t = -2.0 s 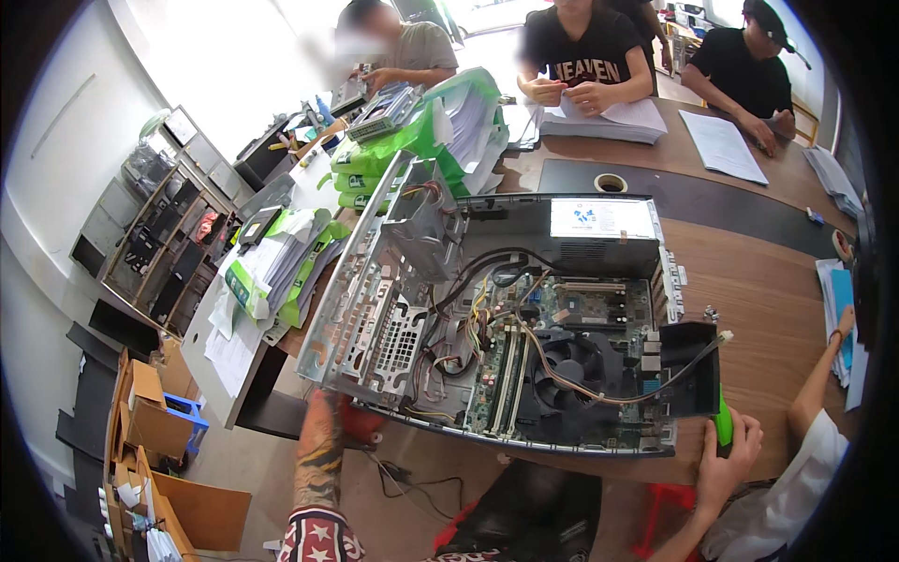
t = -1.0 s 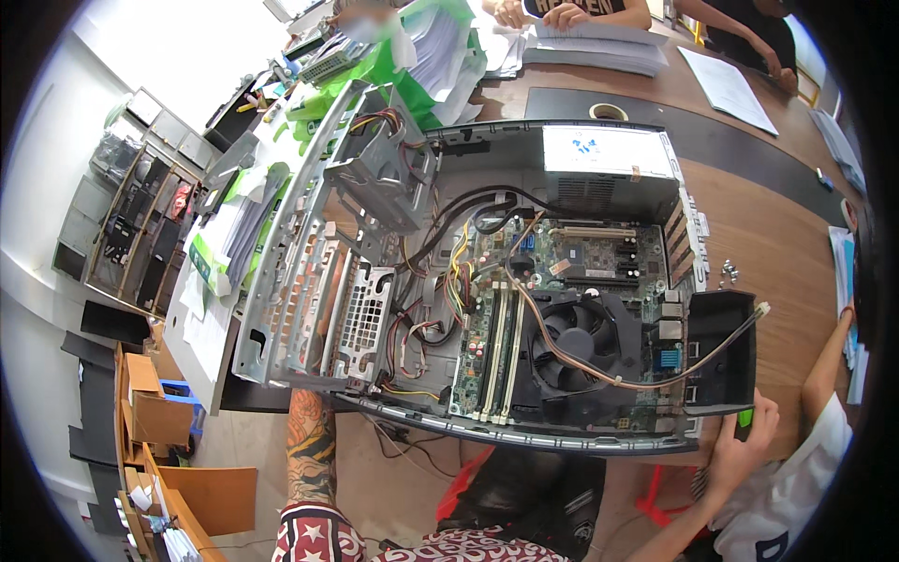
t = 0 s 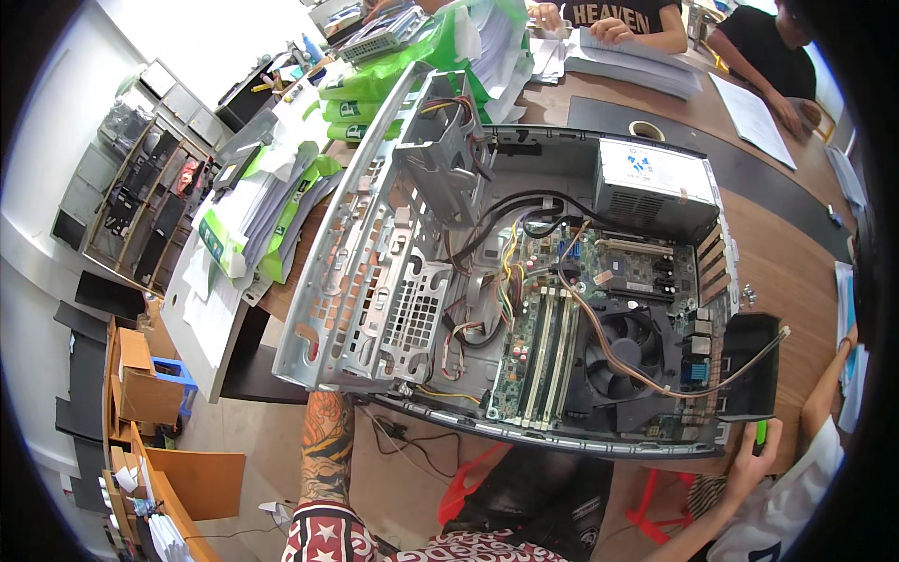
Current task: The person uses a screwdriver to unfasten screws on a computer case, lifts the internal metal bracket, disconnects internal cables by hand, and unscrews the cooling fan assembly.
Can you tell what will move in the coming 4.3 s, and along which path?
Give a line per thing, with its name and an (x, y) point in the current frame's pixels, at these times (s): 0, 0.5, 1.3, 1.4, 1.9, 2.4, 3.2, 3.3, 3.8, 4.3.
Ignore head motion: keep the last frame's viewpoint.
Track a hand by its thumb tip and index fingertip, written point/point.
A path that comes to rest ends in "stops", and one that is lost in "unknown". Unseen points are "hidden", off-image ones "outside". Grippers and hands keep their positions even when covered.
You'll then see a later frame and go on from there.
green-handled screwdriver: (761, 433) (756, 434) (742, 409) (749, 412) (735, 402) (744, 408) (747, 398) stops
left hand: (280, 320)/(285, 317) (283, 316)/(286, 312) (229, 417)/(226, 411) (415, 526)/(402, 525) (505, 322)/(491, 305) (508, 319)/(496, 312) (500, 319)/(486, 321) (500, 319)/(486, 322) (500, 319)/(482, 324) (511, 309)/(495, 315)
right hand: (755, 423)/(759, 425) (745, 429)/(757, 418) (736, 419)/(748, 414) (738, 420)/(751, 415) (727, 422)/(745, 417) (741, 417)/(759, 410) (594, 456)/(631, 424) stops

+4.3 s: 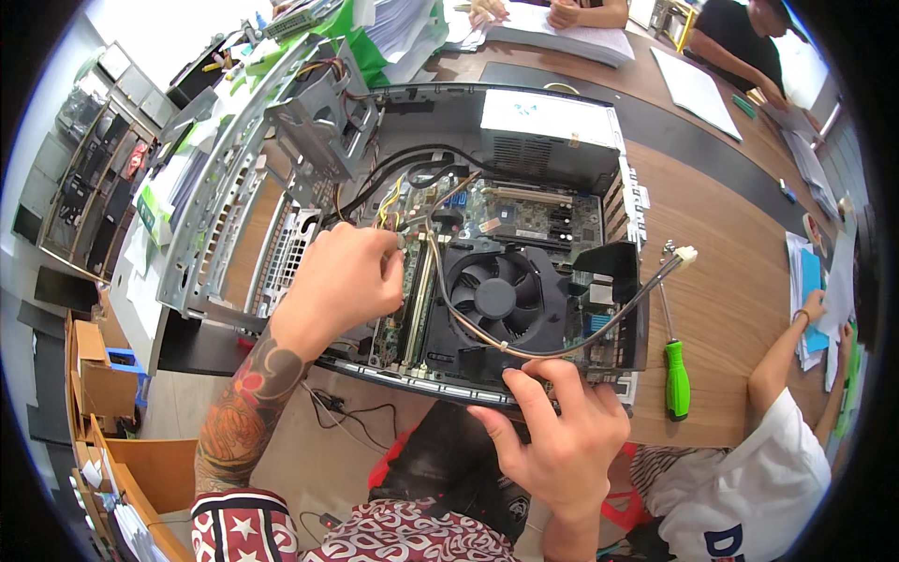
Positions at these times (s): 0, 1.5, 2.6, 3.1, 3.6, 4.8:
bundle of multicolored power wires: (388, 214) (393, 199) (396, 197) stops
left hand: (392, 259)/(380, 266) (387, 237)/(371, 245) (395, 229)/(372, 237) stops
right hand: (482, 416)/(516, 379) (474, 406)/(512, 379) (478, 401)/(512, 387) (476, 402)/(509, 382) (473, 399)/(505, 385) (470, 398)/(500, 384)

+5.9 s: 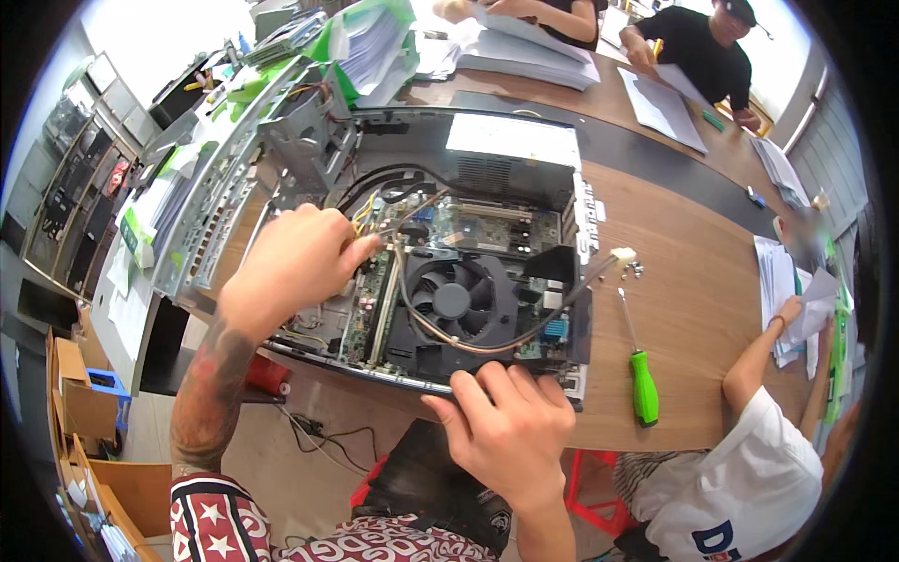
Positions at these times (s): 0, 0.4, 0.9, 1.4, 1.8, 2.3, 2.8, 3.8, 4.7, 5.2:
bundle of multicolored power wires: (364, 218) (363, 241) hidden hidden hidden hidden hidden hidden hidden hidden
left hand: (363, 243)/(332, 255) (204, 406)/(210, 418) (213, 237)/(211, 249) (216, 233)/(216, 246) (215, 232)/(218, 239) (221, 232)/(222, 240) (213, 233)/(212, 238) stops
right hand: (435, 396)/(467, 398) (468, 407)/(488, 389) (414, 312)/(389, 293) (429, 260)/(415, 247) (435, 248)/(424, 236) (427, 245)/(420, 242) (405, 249)/(393, 248) (413, 260)/(415, 257) (397, 261)/(394, 256) (399, 262)/(401, 258)

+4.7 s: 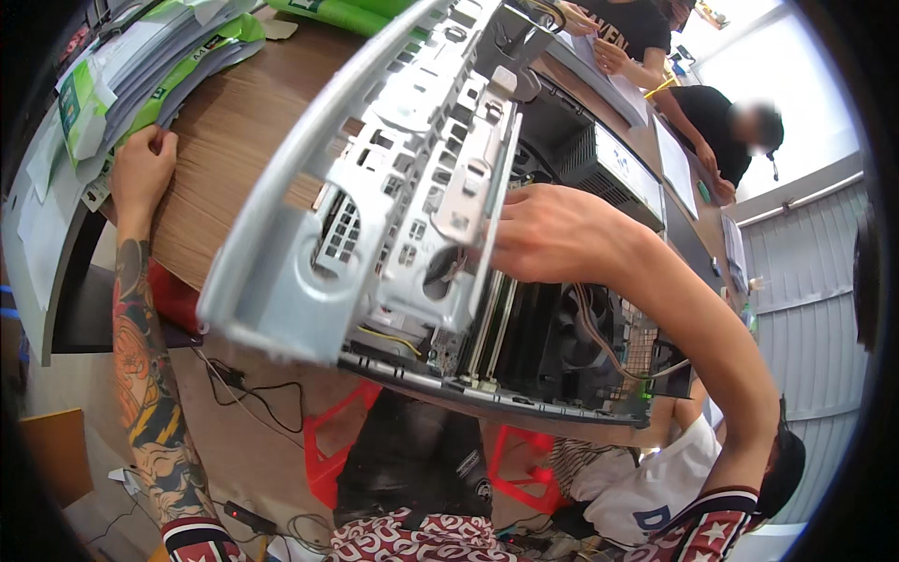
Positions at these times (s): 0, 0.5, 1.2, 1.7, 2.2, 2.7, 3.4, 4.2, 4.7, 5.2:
bundle of multicolored power wires: hidden hidden hidden hidden (449, 232) (443, 195) (474, 206) (461, 246) (458, 229) (455, 212)
right hand: (497, 255)/(493, 248) (494, 255)/(493, 249) (489, 260)/(487, 246) (512, 216)/(508, 202) (470, 198)/(452, 180) (491, 226)/(479, 217) (493, 231)/(485, 221) (481, 231)/(484, 227) (479, 238)/(469, 231) (488, 236)/(471, 232)

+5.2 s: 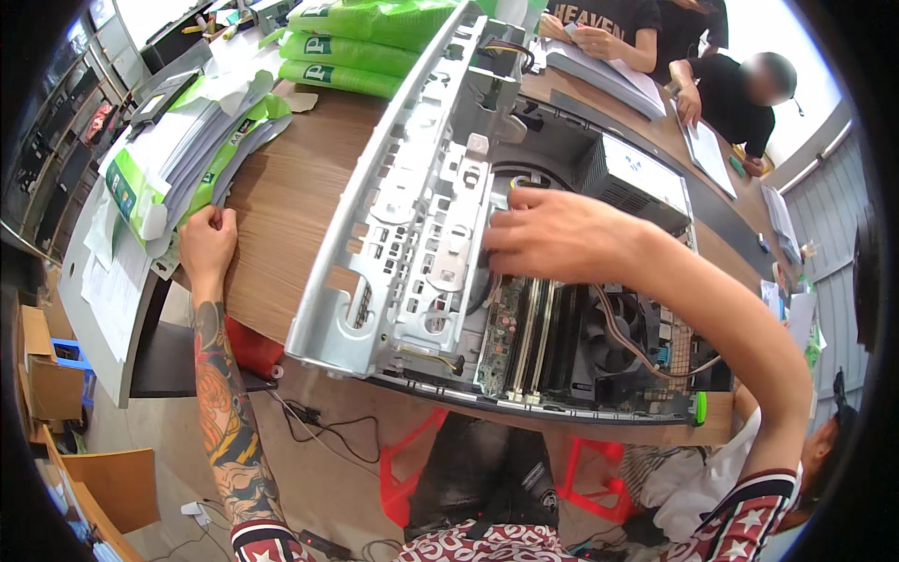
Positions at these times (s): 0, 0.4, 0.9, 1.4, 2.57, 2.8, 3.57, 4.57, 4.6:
bundle of multicolored power wires: (487, 245) (482, 232) (490, 240) (485, 224) (507, 303) stops
black SATA data cable: (463, 299) (463, 299) (463, 299) (463, 299) (498, 248) (503, 246) (502, 263) (489, 329) (489, 329)
right hand: (519, 262)/(504, 260) (524, 212)/(493, 214) (539, 248)/(521, 237) (517, 206)/(507, 193) (569, 252)/(564, 241) (569, 244)/(565, 235) (553, 271)/(556, 251) (574, 207)/(575, 198) (571, 206)/(573, 196)

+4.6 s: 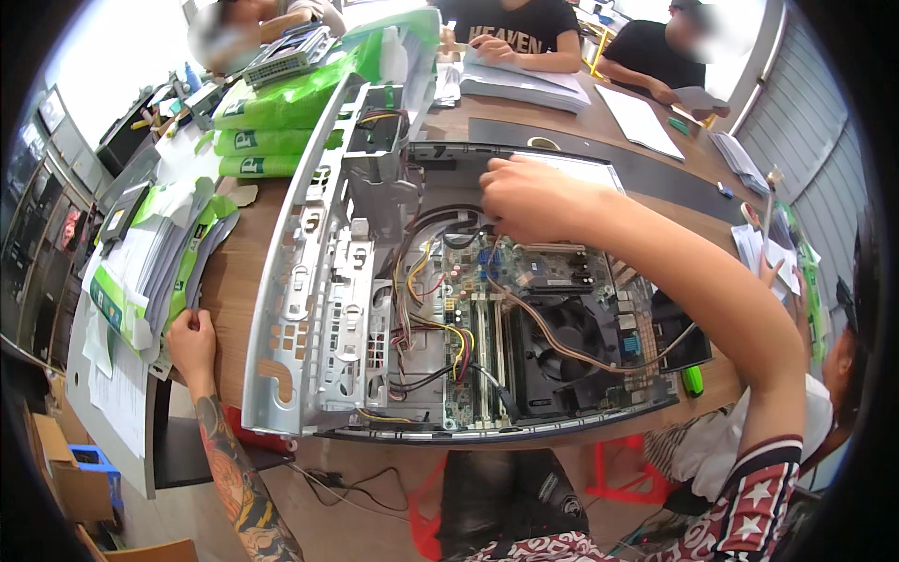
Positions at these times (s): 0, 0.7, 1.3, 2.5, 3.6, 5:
left hand: (199, 310)/(197, 325) (199, 316)/(196, 328) (203, 309)/(198, 326) (201, 312)/(197, 326) (195, 318)/(190, 333) (243, 535)/(242, 523)
right hand: (504, 232)/(505, 222) (502, 232)/(500, 225) (506, 227)/(501, 214) (479, 213)/(482, 211) (521, 212)/(519, 207) (664, 232)/(660, 243)

